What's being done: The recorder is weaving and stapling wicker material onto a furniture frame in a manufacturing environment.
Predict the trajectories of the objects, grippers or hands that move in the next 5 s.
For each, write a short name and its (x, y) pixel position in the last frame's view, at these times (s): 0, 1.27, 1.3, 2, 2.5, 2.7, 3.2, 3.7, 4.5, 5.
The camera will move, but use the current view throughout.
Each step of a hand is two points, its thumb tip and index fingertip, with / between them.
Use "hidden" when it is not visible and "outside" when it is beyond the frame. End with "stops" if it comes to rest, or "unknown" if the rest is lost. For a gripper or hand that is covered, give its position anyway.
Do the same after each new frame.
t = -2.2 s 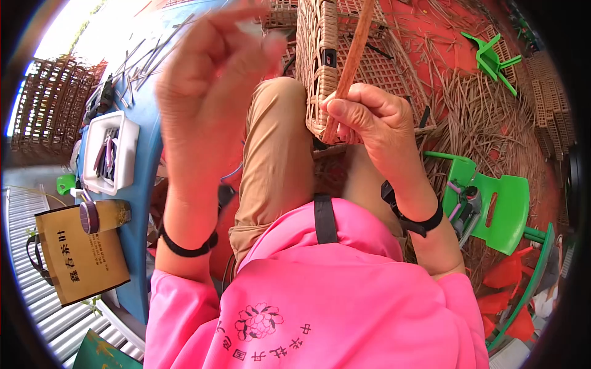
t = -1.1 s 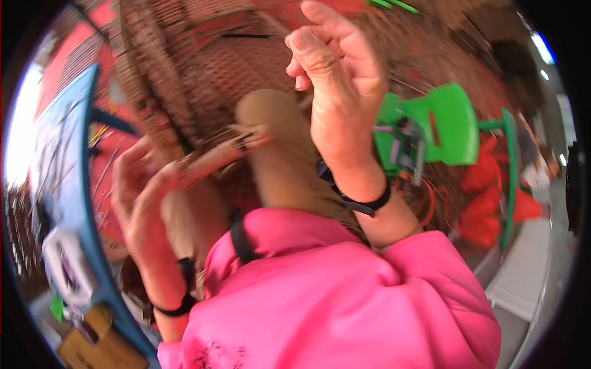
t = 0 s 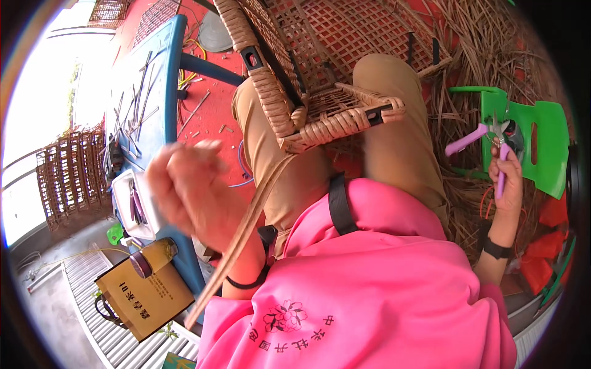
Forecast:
woven wicker furniture frame: (282, 78) (282, 78) (282, 78) (269, 75) (244, 69) (241, 68) (237, 67) (232, 63) (268, 90) (270, 52)
long tan wicker strip: (245, 231) (246, 180) (245, 184) (252, 64) (255, 63) (255, 63) (255, 60) (258, 55) (268, 48) hidden
pink-handled shears: (491, 143) (356, 255) (358, 241) (318, 176) (277, 186) (258, 192) (216, 207) (186, 229) (236, 228) (503, 143)
left hand: (185, 148)/(193, 142) (277, 181)/(259, 160) (277, 175)/(256, 154) (279, 105)/(268, 98) (274, 99)/(275, 97) (270, 96)/(276, 93) (265, 90)/(276, 84) (267, 86)/(279, 81) (269, 81)/(279, 76) (189, 116)/(189, 102)
right hand: (500, 161)/(495, 142) (365, 269)/(348, 186) (364, 259)/(348, 180) (350, 218)/(347, 180) (340, 212)/(339, 173) (343, 209)/(342, 178) (334, 206)/(342, 183) (327, 207)/(336, 179) (336, 198)/(335, 155) (477, 123)/(477, 123)

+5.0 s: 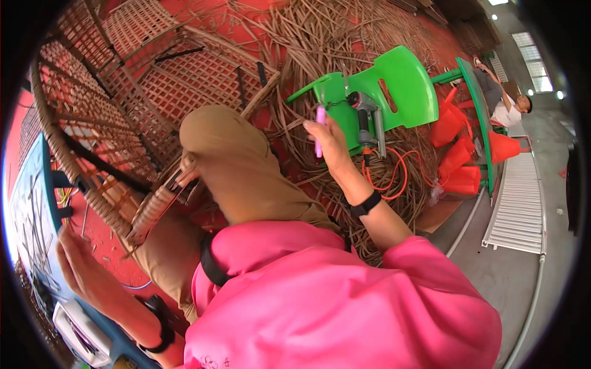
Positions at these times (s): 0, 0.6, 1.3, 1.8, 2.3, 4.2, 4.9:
woven wicker furniture frame: (106, 157) (111, 138) (111, 153) (114, 155) (104, 173) (77, 201) (78, 208)
pink-handled shears: (320, 127) (342, 116) (348, 118) stops
metal weaving tool with pink handle: hidden (347, 82) (347, 85) (349, 80) (367, 60) (155, 204) (185, 262)
left hand: (72, 238)/(68, 225) (107, 259)/(108, 246) (100, 274)/(97, 258) (112, 256)/(114, 258) (127, 253)/(121, 247) (165, 231)/(149, 234) (159, 234)/(144, 236)
right hand: (308, 120)/(311, 120) (333, 125)/(349, 128) (345, 99)/(350, 100) (349, 85)/(352, 86) (365, 62)/(369, 58) (164, 222)/(140, 216) (231, 273)/(211, 264)

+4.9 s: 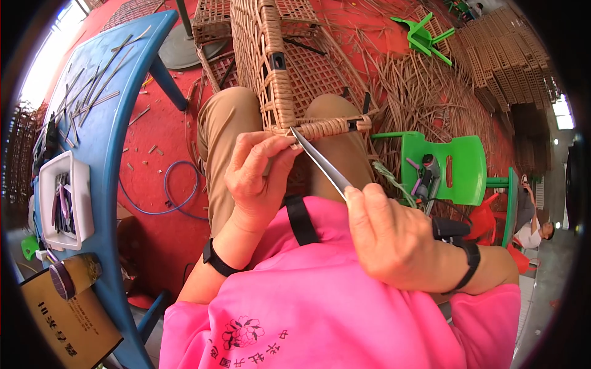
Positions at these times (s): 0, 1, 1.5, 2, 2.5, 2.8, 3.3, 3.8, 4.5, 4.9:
woven wicker furniture frame: (268, 65) (266, 56) (267, 58) (272, 55) (276, 55) (276, 54) (276, 55) (272, 56) (281, 57) (279, 55)
metal weaving tool with pink handle: (334, 175) (319, 165) (314, 152) (318, 156) (332, 152) (341, 153) (346, 150) (345, 148) stops
left hand: (294, 149)/(289, 139) (293, 144)/(290, 141) (286, 137)/(291, 139) (279, 126)/(280, 131) (278, 120)/(276, 125) (277, 122)/(277, 124) (282, 118)/(274, 126) (283, 121)/(269, 129) (295, 145)/(289, 125) (293, 139)/(282, 126)
right hand: (363, 205)/(364, 185) (348, 203)/(344, 174) (332, 193)/(326, 158) (336, 189)/(327, 158) (356, 179)/(338, 149) (360, 173)/(342, 143) (364, 171)/(344, 143) (363, 169)/(339, 144) stops

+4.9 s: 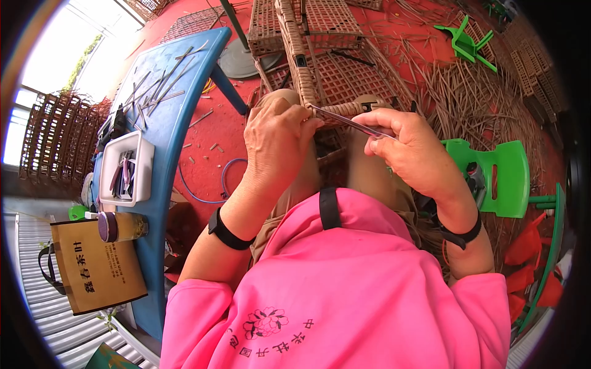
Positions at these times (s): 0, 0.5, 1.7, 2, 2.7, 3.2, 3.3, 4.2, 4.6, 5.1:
metal weaving tool with pink handle: (353, 124) (350, 141) (397, 135) (379, 141) (368, 142) (364, 138) (363, 138) (346, 132) (341, 134) (338, 133)
left hand: (317, 124)/(307, 114) (317, 116)/(310, 106) (322, 124)/(314, 111) (331, 128)/(313, 107) (323, 119)/(318, 116) (324, 122)/(321, 111) (325, 121)/(321, 111) (324, 121)/(320, 111) (320, 118)/(321, 109) (321, 113)/(321, 112)
right hand: (373, 143)/(352, 122) (365, 159)/(354, 136) (404, 173)/(400, 138) (387, 174)/(383, 146) (378, 174)/(373, 144) (385, 163)/(376, 140) (384, 163)/(373, 138) (376, 164)/(365, 142) (365, 173)/(353, 138) (358, 167)/(346, 134)

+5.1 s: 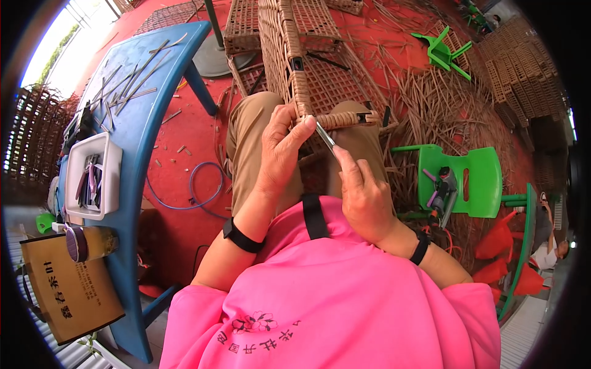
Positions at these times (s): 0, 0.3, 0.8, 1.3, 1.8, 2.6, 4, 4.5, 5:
metal weaving tool with pink handle: (330, 142) (351, 151) (389, 153) (382, 153) (350, 165) (349, 163) (365, 143) (362, 128) (345, 134)
left hand: (312, 121)/(310, 118) (310, 115)/(310, 123) (310, 146)/(298, 117) (310, 134)/(296, 119) (307, 136)/(295, 122) (305, 134)/(300, 112) (316, 131)/(304, 131) (318, 131)/(306, 131) (319, 128)/(309, 128)
right hand: (348, 177)/(339, 144) (383, 191)/(370, 156) (403, 183)/(397, 159) (397, 180)/(391, 159) (370, 188)/(365, 162) (363, 187)/(358, 162) (385, 168)/(375, 145) (375, 140)/(368, 132) (361, 176)/(361, 165)

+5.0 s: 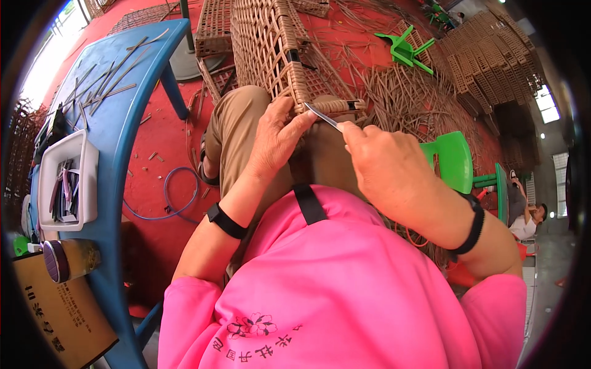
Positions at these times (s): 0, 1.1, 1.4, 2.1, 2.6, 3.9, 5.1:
woven wicker furniture frame: (273, 55) (292, 58) (310, 44) (292, 50) (296, 80) (266, 57) (263, 60)
metal weaving tool with pink handle: (331, 122) (302, 150) (395, 163) (407, 155) (407, 155) hidden hidden
gray pneumatic staple gun: (420, 177) (420, 177) (420, 177) (419, 176) (423, 171) (391, 98) (386, 112)
left hand: (312, 114)/(299, 116) (296, 106)/(295, 100) (291, 106)/(288, 95) (268, 107)/(277, 117) (257, 93)/(293, 109) (306, 125)/(294, 106) (308, 123)/(297, 105)
right hand: (362, 151)/(360, 142) (372, 190)/(366, 167) (406, 168)/(402, 162) (411, 164)/(420, 165) (416, 179)/(426, 174) (408, 125)/(377, 109) (383, 141)/(368, 121)

